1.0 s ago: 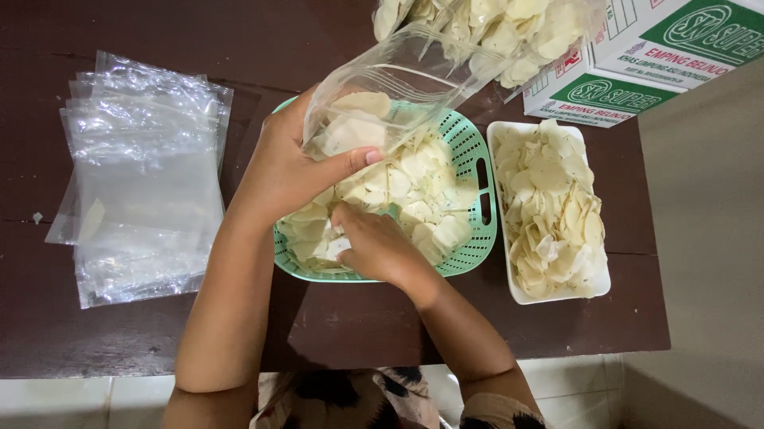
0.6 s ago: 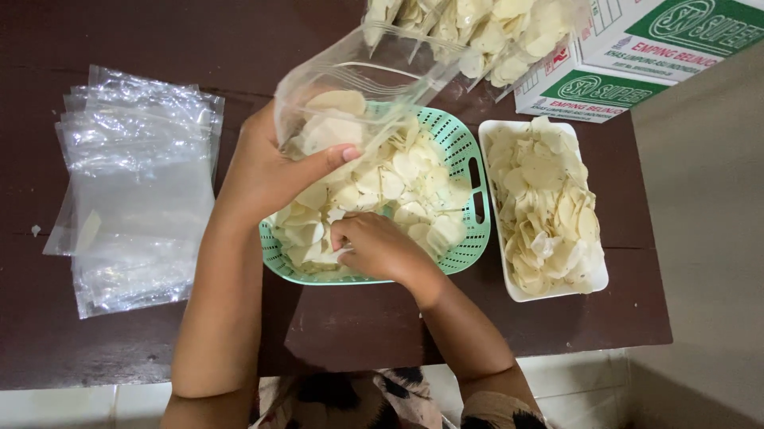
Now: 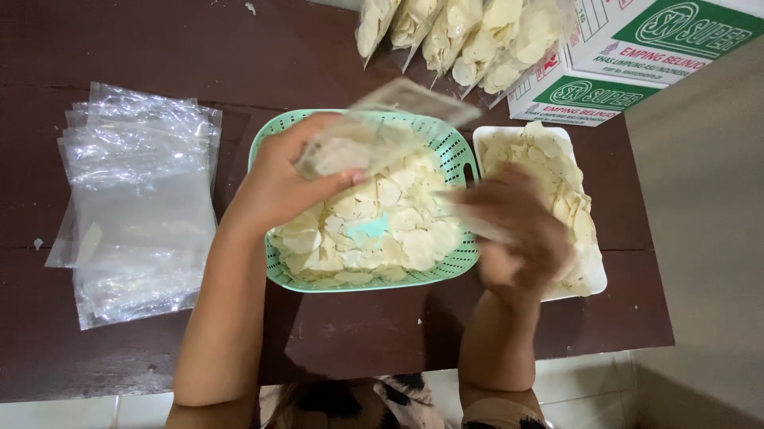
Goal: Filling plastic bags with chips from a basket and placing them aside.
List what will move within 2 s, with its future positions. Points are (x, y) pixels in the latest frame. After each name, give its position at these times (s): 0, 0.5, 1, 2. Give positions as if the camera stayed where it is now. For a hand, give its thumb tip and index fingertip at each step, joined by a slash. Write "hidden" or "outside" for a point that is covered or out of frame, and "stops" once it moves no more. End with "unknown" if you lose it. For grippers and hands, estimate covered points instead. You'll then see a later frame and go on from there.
clear plastic bag partly filled with chips: (380, 133) (410, 182) (382, 149) (336, 115)
small handful of pale chips: (475, 219) (436, 175) (406, 143) (324, 122)
left hand: (355, 183)/(355, 127) (385, 219)/(387, 163) (359, 202)/(365, 148) (343, 163)/(330, 116)
right hand: (524, 262)/(461, 212) (471, 186)/(484, 186) (452, 175)/(460, 165) (403, 229)/(412, 200)

